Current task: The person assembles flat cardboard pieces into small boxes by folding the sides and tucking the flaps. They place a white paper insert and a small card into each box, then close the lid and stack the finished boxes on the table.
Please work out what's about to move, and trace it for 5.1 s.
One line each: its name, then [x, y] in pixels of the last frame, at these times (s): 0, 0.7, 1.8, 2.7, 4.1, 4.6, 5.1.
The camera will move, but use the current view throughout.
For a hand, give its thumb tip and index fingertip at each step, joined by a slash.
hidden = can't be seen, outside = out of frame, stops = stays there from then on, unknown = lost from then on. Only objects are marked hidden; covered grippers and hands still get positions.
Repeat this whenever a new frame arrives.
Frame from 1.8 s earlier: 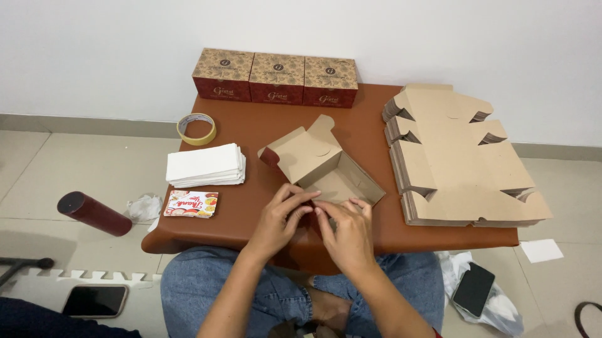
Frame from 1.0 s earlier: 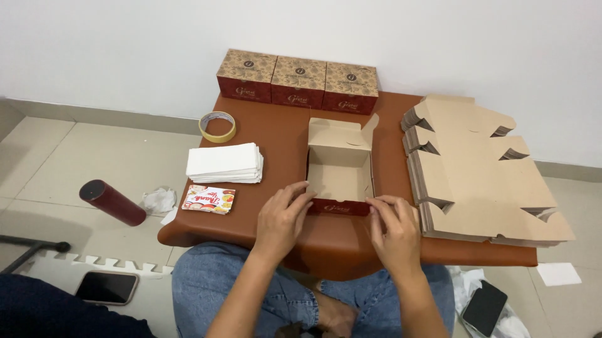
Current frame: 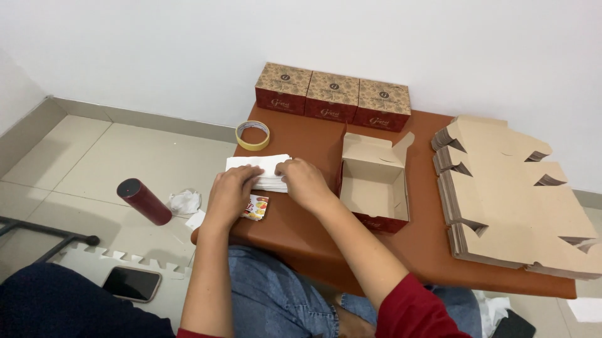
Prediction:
white paper insert: [260, 165] [258, 164] [368, 191] [373, 196] stops
white floral thank-you card: [255, 207] [255, 207] [255, 207] [255, 207] [241, 199] [307, 212] [377, 187]
left hand: [256, 180]/[264, 174] [237, 172]/[245, 167] [338, 185]/[345, 189] [261, 203]/[270, 192] [214, 210]/[201, 191] [298, 207]/[280, 191] [355, 182]/[361, 167]
right hand: [287, 180]/[278, 176] [283, 158]/[278, 159] [391, 193]/[389, 196] [312, 208]/[309, 203] [267, 201]/[259, 196] [312, 228]/[322, 191] [389, 187]/[384, 178]

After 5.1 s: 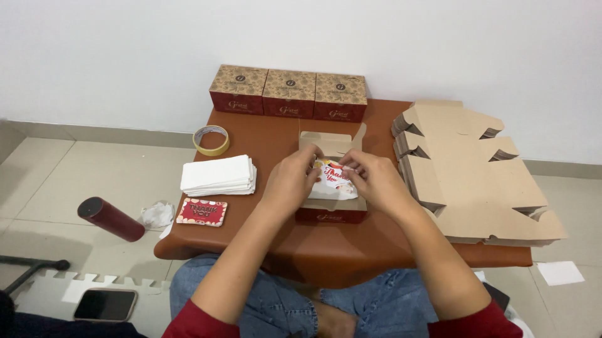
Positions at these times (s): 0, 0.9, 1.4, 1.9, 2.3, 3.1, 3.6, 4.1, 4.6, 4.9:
small red and brown cardboard box: [333, 183] [333, 183] [329, 159] [332, 185] [332, 191] [333, 191] [331, 188] stops
white floral thank-you card: [332, 177] [323, 201] [323, 201] [323, 201] [323, 201] [323, 201] hidden hidden hidden hidden
left hand: [315, 174]/[319, 159] [318, 185]/[317, 170] [298, 136]/[284, 114] [289, 177]/[288, 161] [295, 193]/[288, 168] [298, 195]/[297, 173] [290, 206]/[293, 188] [295, 206]/[297, 200] [296, 210]/[297, 208] [295, 212]/[295, 198]
right hand: [347, 176]/[341, 167] [337, 163]/[340, 160] [371, 128]/[374, 111] [373, 176]/[376, 159] [369, 189]/[368, 155] [368, 188]/[370, 161] [383, 197]/[376, 180] [371, 202]/[368, 197] [371, 209]/[364, 205] [367, 214]/[359, 204]

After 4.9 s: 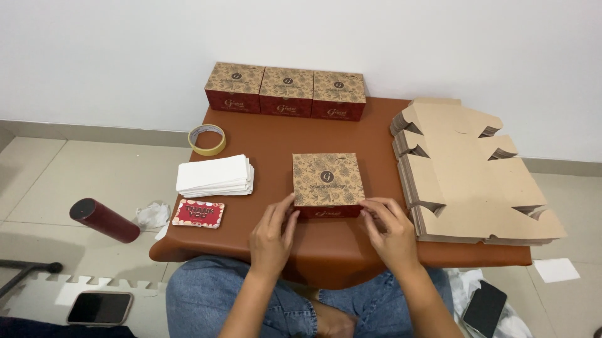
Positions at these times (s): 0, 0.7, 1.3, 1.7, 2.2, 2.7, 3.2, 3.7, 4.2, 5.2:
small red and brown cardboard box: [327, 185] [263, 91] [238, 76] stops
flat die-cut cardboard box blank: [468, 171] [468, 171] [468, 171] [468, 171] [468, 171] [468, 171] [468, 171] [453, 169] [452, 169] [464, 166]
left hand: [295, 212]/[295, 198] [233, 117]/[228, 99] [217, 99]/[212, 88] [223, 110]/[212, 99] [223, 114]/[197, 93] [325, 233]/[322, 209] [331, 233]/[329, 212] [403, 249]/[411, 219] [401, 247]/[411, 215] [404, 253]/[414, 225]
right hand: [365, 213]/[358, 204] [300, 116]/[297, 109] [270, 96]/[266, 91] [265, 110]/[263, 81] [265, 121]/[261, 80] [340, 242]/[347, 216] [371, 238]/[372, 216] [416, 233]/[421, 211] [416, 238]/[418, 212] [487, 214]/[495, 211]

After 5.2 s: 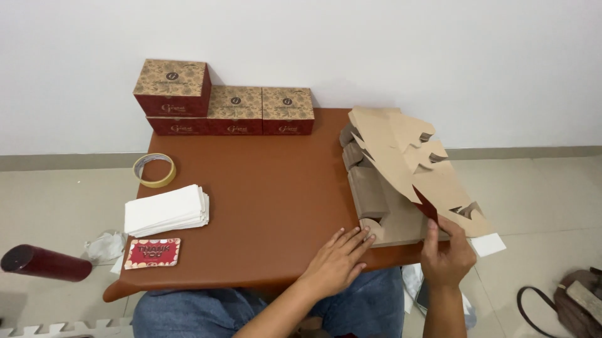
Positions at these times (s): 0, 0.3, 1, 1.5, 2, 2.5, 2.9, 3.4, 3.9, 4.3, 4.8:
flat die-cut cardboard box blank: [414, 169] [357, 191] [279, 205] [283, 203] [282, 203] [280, 205] [279, 206] [279, 234] [279, 228] [282, 229] [276, 227]
left hand: [364, 264]/[372, 236] [346, 303]/[356, 290] [236, 279]/[235, 279] [239, 239]/[237, 233] [238, 247]/[232, 228] [236, 248]/[231, 231] [253, 258]/[242, 234] [218, 300]/[232, 284] [231, 249]/[215, 223] [235, 252]/[217, 230] [246, 284]/[235, 287]
right hand: [435, 222]/[442, 220] [344, 249]/[343, 245] [285, 271]/[280, 265] [311, 244]/[309, 221] [245, 274]/[250, 232] [295, 262]/[305, 224] [307, 285]/[315, 231] [352, 275]/[343, 267] [331, 246]/[331, 221] [252, 299]/[258, 256] [298, 222]/[293, 201]

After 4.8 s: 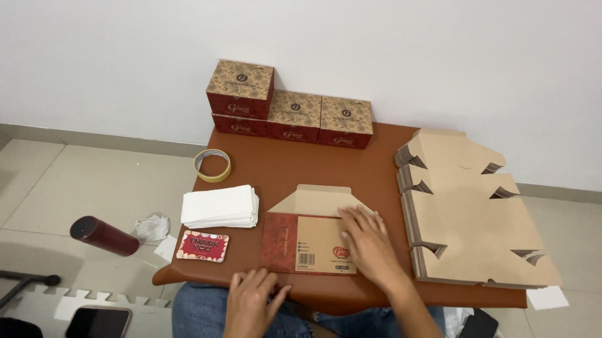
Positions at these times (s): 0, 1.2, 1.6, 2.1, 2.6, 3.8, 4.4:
flat die-cut cardboard box blank: [318, 234] [326, 231] [326, 230] [325, 229] [335, 220] [317, 229] [314, 229]
left hand: [286, 286]/[276, 287] [309, 242]/[291, 218] [312, 241]/[304, 220] [312, 240]/[304, 220] [359, 261]/[347, 249] [301, 254]/[289, 226] [301, 254]/[288, 226]
right hand: [344, 233]/[341, 210] [368, 261]/[372, 234] [351, 238]/[358, 214] [357, 246]/[364, 222] [386, 251]/[384, 234] [332, 218]/[338, 199] [330, 243]/[349, 214]

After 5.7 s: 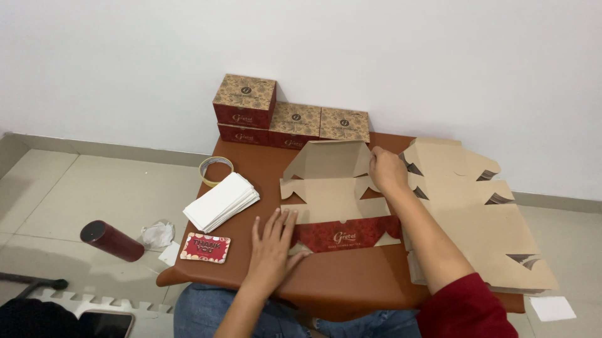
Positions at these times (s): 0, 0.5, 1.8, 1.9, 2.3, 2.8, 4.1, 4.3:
flat die-cut cardboard box blank: [336, 199] [333, 196] [329, 211] stops
left hand: [309, 254]/[292, 212] [286, 232]/[287, 214] [333, 282]/[332, 258] [334, 282]/[333, 256] [269, 280]/[256, 269] [303, 288]/[308, 277] [320, 265]/[297, 235] [316, 265]/[313, 235]
right hand: [375, 158]/[375, 161] [368, 227]/[365, 211] [359, 276]/[350, 257] [358, 268]/[352, 252] [355, 267]/[353, 259] [354, 266]/[351, 260] [357, 265]/[368, 246] [356, 266]/[362, 243]

